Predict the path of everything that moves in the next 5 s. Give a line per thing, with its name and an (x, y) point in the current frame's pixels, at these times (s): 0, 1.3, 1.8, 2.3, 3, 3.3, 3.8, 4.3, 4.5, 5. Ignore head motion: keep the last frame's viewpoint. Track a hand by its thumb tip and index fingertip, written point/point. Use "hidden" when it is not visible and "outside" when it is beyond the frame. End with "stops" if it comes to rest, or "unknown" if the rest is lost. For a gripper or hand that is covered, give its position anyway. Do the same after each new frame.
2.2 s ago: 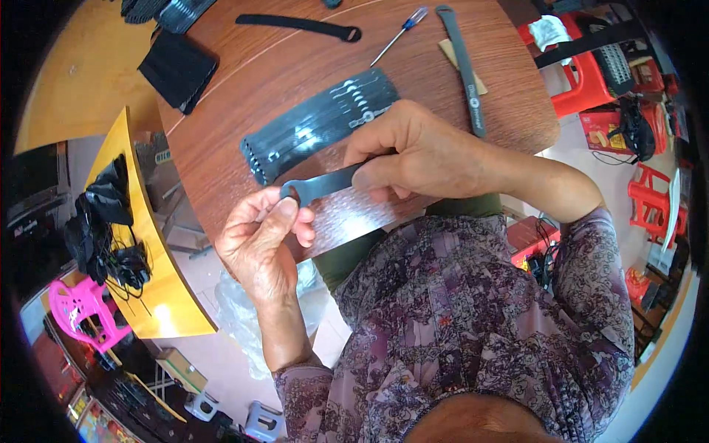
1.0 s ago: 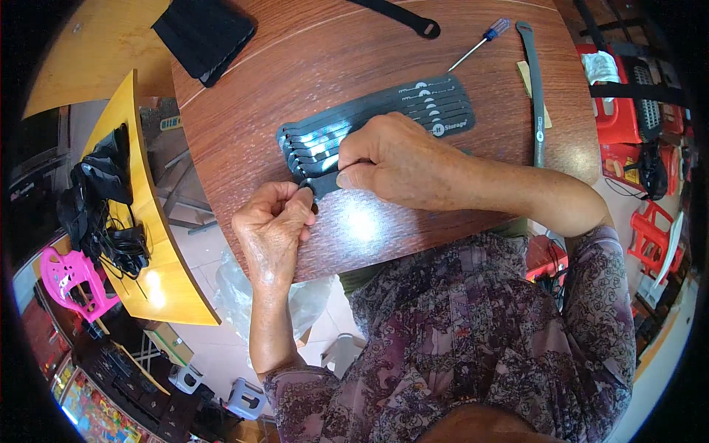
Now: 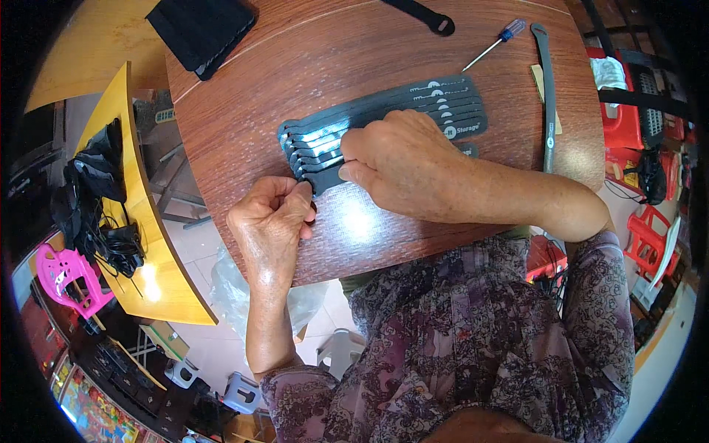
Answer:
grey hook-and-loop cable strap: (331, 177) (331, 175) (332, 175) (331, 175) (334, 174) (335, 175) (381, 168) (443, 150) (461, 144) (476, 141)
left hand: (304, 187)/(305, 193) (299, 192)/(301, 190) (291, 194)/(298, 189) (302, 191)/(300, 191) (303, 190)/(301, 193) (302, 190)/(300, 196) (300, 186)/(298, 195) (295, 184)/(293, 196) (292, 185)/(290, 199) (291, 183)/(286, 198)
right hand: (350, 171)/(372, 167) (347, 169)/(372, 164) (348, 169)/(371, 165) (348, 168)/(373, 167) (350, 169)/(373, 165) (347, 169)/(370, 166) (364, 173)/(375, 167) (470, 139)/(473, 141) (475, 140)/(477, 145) (487, 136)/(488, 141)

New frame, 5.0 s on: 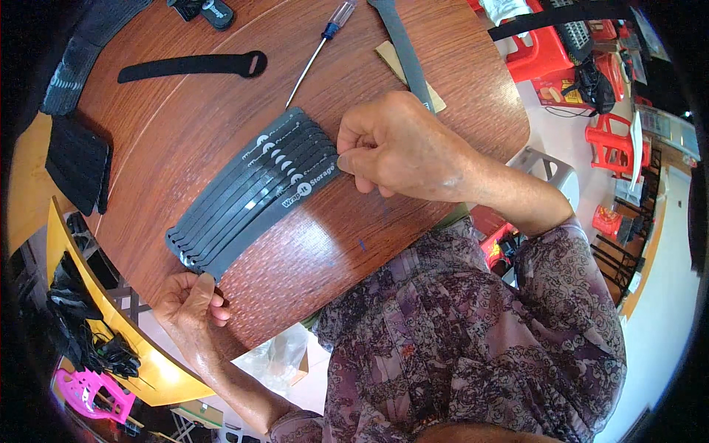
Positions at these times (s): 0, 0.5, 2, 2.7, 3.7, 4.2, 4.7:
grey hook-and-loop cable strap: (269, 218) (268, 218) (259, 228) (258, 222) stops
grey hook-and-loop cable strap: (407, 55) (407, 55) (407, 55) (407, 55) (429, 68) (391, 192) (284, 288)
left hand: (199, 271)/(203, 284) (201, 275)/(204, 284) (204, 264)/(205, 271) (195, 265)/(193, 267) (356, 79)/(363, 65) (297, 170)/(317, 173) (265, 285)/(257, 280)
right hand: (345, 156)/(351, 159) (344, 155)/(353, 159) (340, 181)/(332, 150) (439, 94)/(440, 81) (399, 41)/(411, 43) (398, 190)/(393, 190) (295, 272)/(298, 265)

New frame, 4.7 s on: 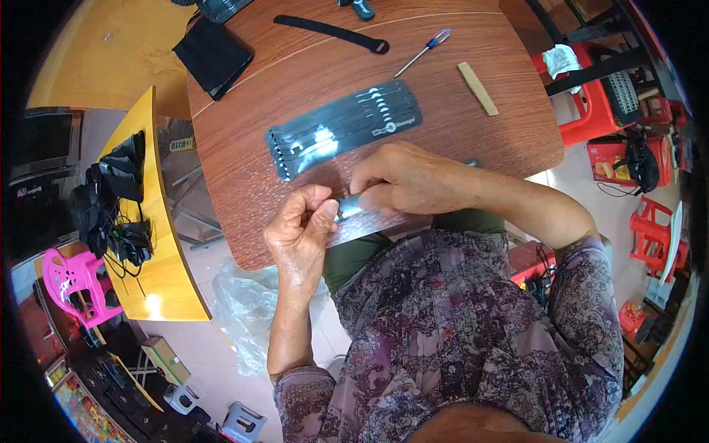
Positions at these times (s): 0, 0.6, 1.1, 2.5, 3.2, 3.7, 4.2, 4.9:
grey hook-and-loop cable strap: (353, 205) (303, 191) (296, 178) stops
left hand: (335, 202)/(330, 197) (297, 198)/(297, 200) (287, 187)/(289, 191) (284, 192)/(288, 192) (285, 191)/(288, 191) (281, 192)/(285, 187) (282, 188)/(285, 185) (288, 188)/(285, 189)
right hand: (369, 193)/(372, 192) (316, 187)/(326, 186) (310, 174)/(323, 170) stops

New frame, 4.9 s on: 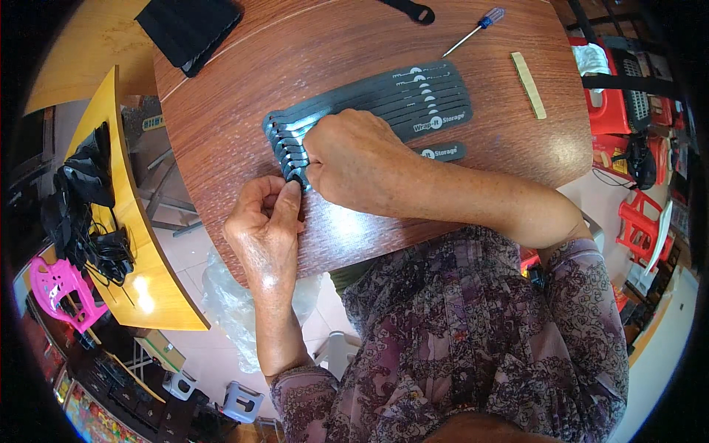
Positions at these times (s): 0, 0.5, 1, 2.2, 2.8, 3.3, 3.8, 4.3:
grey hook-and-loop cable strap: (302, 178) (305, 175) (347, 162) (372, 142) (380, 144) (428, 117) (422, 126) (363, 147)
left hand: (291, 186)/(286, 186) (292, 179)/(288, 187) (281, 180)/(279, 190) (286, 183)/(281, 190) (283, 186)/(267, 180) (417, 128)/(424, 103) (409, 130)/(414, 118) (363, 163)/(343, 137)
right hand: (318, 166)/(336, 165) (322, 163)/(339, 165) (388, 159)/(396, 157) (451, 117)/(443, 108) (444, 135)/(447, 120) (449, 116)/(451, 82) (454, 106)/(447, 75) (449, 99)/(437, 71)

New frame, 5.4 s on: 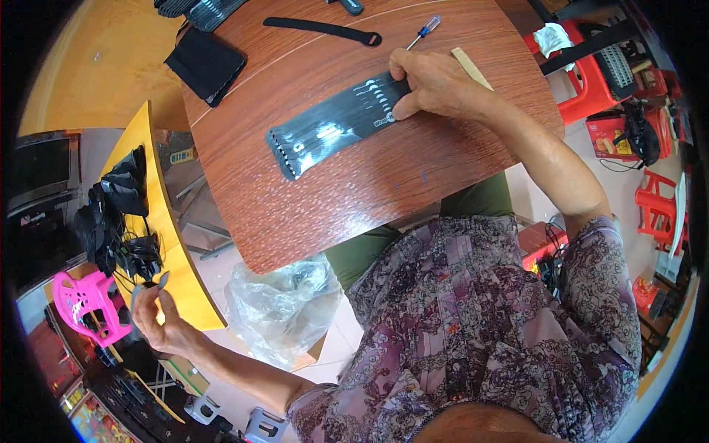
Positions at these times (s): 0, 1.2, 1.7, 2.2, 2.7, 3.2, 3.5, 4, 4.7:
grey hook-and-loop cable strap: (150, 288) (383, 215) (347, 209) (330, 194) (302, 182) (296, 181) (297, 185) stops
left hand: (160, 290)/(154, 290) (362, 224)/(355, 221) (321, 218)/(317, 218) (308, 204)/(308, 205) (277, 192)/(282, 184) (279, 191)/(284, 184) (282, 190)/(285, 186) (289, 190)/(287, 194) (288, 188)/(288, 194)
right hand: (399, 110)/(402, 75) (398, 223)/(406, 209) (361, 212)/(373, 202) (329, 198)/(342, 194) (311, 182)/(327, 182) (304, 175)/(321, 178) (308, 177)/(326, 183) (310, 180)/(324, 178) (309, 174)/(326, 172)

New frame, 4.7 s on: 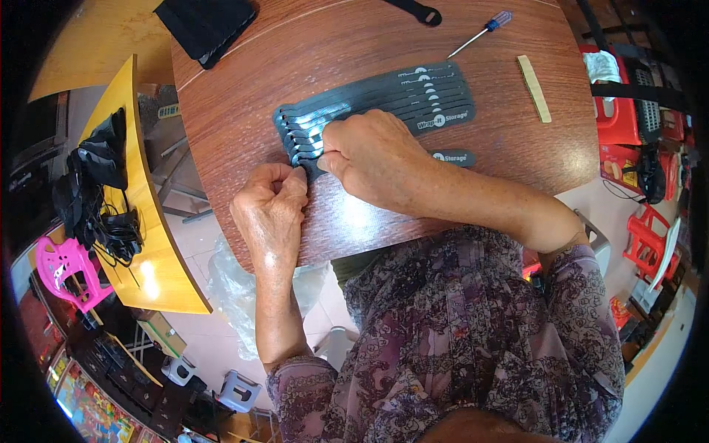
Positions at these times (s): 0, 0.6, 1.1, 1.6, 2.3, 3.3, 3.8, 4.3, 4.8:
grey hook-and-loop cable strap: (314, 168) (312, 169) (314, 166) (313, 167) (383, 143) stops
left hand: (296, 172)/(295, 178) (298, 171)/(295, 177) (297, 168)/(296, 178) (289, 169)/(288, 181) (286, 172)/(285, 184) stops
right hand: (326, 160)/(346, 160) (327, 159)/(345, 158) (327, 156)/(342, 154) (351, 169)/(356, 162) (461, 124)/(463, 125) (462, 129)/(476, 70) (461, 126)/(476, 72) (461, 125)/(475, 72) (463, 122)/(472, 82)

